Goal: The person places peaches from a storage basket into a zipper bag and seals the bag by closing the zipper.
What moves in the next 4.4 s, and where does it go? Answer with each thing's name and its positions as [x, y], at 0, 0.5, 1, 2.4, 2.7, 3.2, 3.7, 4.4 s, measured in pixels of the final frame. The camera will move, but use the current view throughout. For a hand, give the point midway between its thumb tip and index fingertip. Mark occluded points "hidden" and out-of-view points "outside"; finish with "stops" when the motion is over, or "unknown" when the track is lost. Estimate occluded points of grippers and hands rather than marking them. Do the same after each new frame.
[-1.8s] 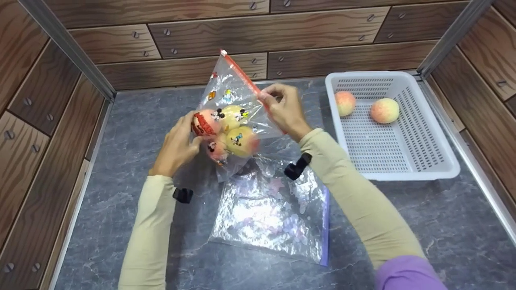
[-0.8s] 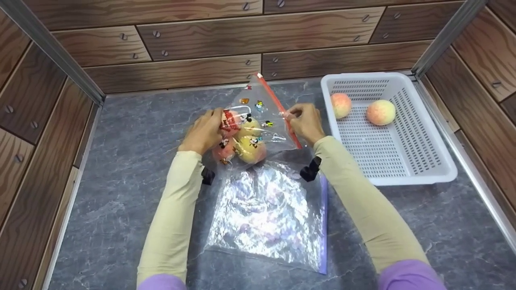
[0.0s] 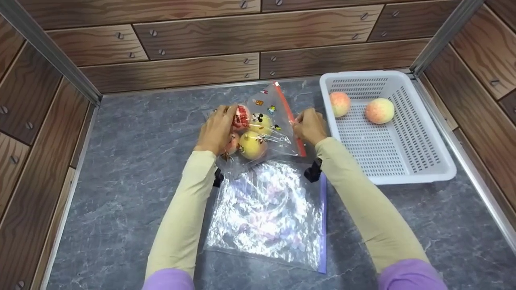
clear bag with purple zipper: [269, 215] [269, 215] [269, 215] [270, 214] [270, 214] [257, 214] [250, 213] [242, 218]
left hand: [243, 124] [248, 125] [250, 121] [274, 215] [273, 219] [262, 227] [255, 226] [290, 206]
right hand: [302, 129] [306, 133] [303, 134] [290, 174] [297, 180] [310, 183] [305, 190] [299, 194]

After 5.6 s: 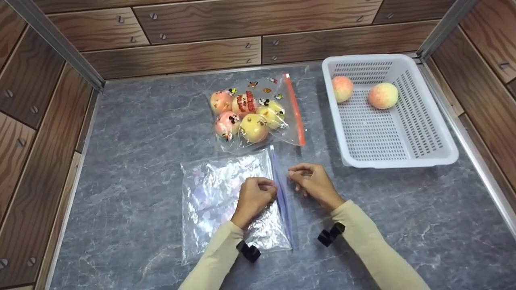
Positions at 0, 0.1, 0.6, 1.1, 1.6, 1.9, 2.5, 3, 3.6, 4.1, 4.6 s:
clear bag with purple zipper: [234, 203] [234, 203] [234, 204] [234, 205] [237, 205] [249, 203] [251, 200] [252, 200] [252, 203] [249, 202] [247, 202]
left hand: [282, 191] [282, 190] [286, 188] [282, 189] [277, 186] [257, 185] [230, 188] [236, 188] [259, 184] [264, 188] [266, 188]
right hand: [295, 176] [292, 179] [288, 184] [287, 185] [291, 183] [305, 179] [317, 178] [317, 179] [312, 181] [330, 148] [358, 84]

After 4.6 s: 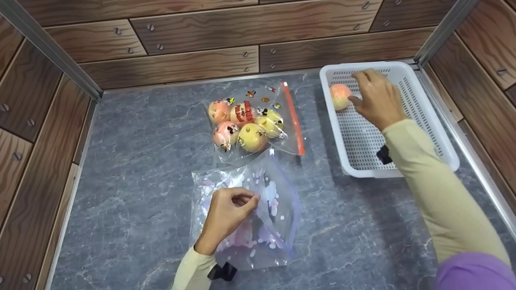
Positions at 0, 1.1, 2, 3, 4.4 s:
pink-orange peach: [339, 97] [343, 99] [355, 100] [305, 144] [263, 197]
right hand: [357, 93] [346, 106] [359, 106] [319, 150] [286, 180]

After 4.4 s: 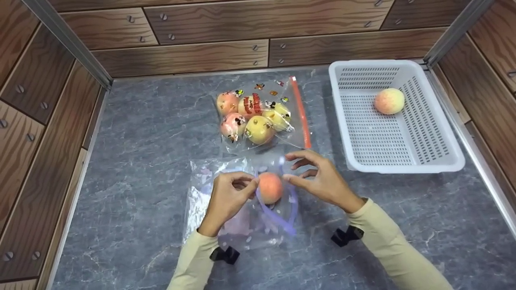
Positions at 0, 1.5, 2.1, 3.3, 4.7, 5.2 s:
pink-orange peach: [268, 188] [258, 189] stops
yellow peach with pink blush: [389, 101] [389, 101] [387, 101] [377, 105] [372, 97] [332, 126]
right hand: [292, 172] [385, 88] [390, 95] [386, 108] [381, 103] [345, 135]

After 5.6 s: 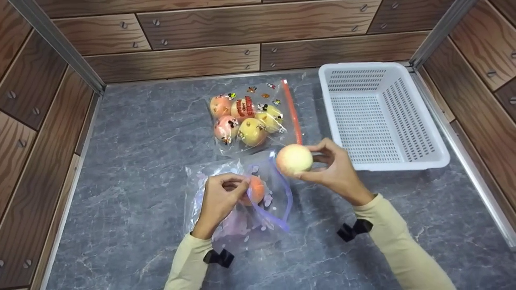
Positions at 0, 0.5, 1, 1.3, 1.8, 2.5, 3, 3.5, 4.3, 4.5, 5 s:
clear bag with purple zipper: [239, 205] [240, 205] [239, 205] [239, 204] [238, 204] [237, 205] [237, 205] [241, 207] [260, 213] [262, 215] [270, 213]
pink-orange peach: [252, 190] [252, 190] [252, 190] [252, 190] [252, 190] [252, 190] [252, 190] [246, 188] [249, 197] [254, 202] [267, 200]
yellow peach with pink blush: [294, 161] [277, 188] [274, 195] [269, 211] [269, 211] [269, 211] [269, 211] [267, 200] [260, 173] [261, 174] [268, 168]
left hand: [258, 184] [258, 185] [258, 184] [258, 184] [260, 184] [260, 183] [260, 183] [251, 179] [243, 172] stops
right hand: [310, 169] [292, 192] [284, 195] [284, 190] [295, 188] [290, 223] [287, 226] [289, 214] [297, 174] [294, 170] [297, 157]

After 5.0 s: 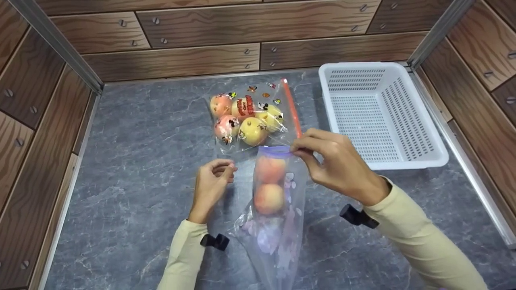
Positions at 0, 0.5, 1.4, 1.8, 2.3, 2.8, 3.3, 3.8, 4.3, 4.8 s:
clear bag with purple zipper: [272, 212] [288, 207] [290, 179] [286, 172] [283, 169] [284, 167] [289, 165] stops
pink-orange peach: [269, 199] [274, 195] [270, 192] [265, 199] [263, 205] stops
yellow peach with pink blush: [271, 168] [263, 165] [251, 172] [256, 177] [263, 184] [257, 184] stops
left hand: [242, 168] [245, 164] [228, 162] [220, 159] [221, 157] [229, 161] [232, 161] [235, 161] [238, 158] [239, 159]
right hand: [300, 156] [302, 146] [328, 136] [346, 134] [359, 132] [326, 136] [237, 158] [240, 158] [250, 155] [252, 155]

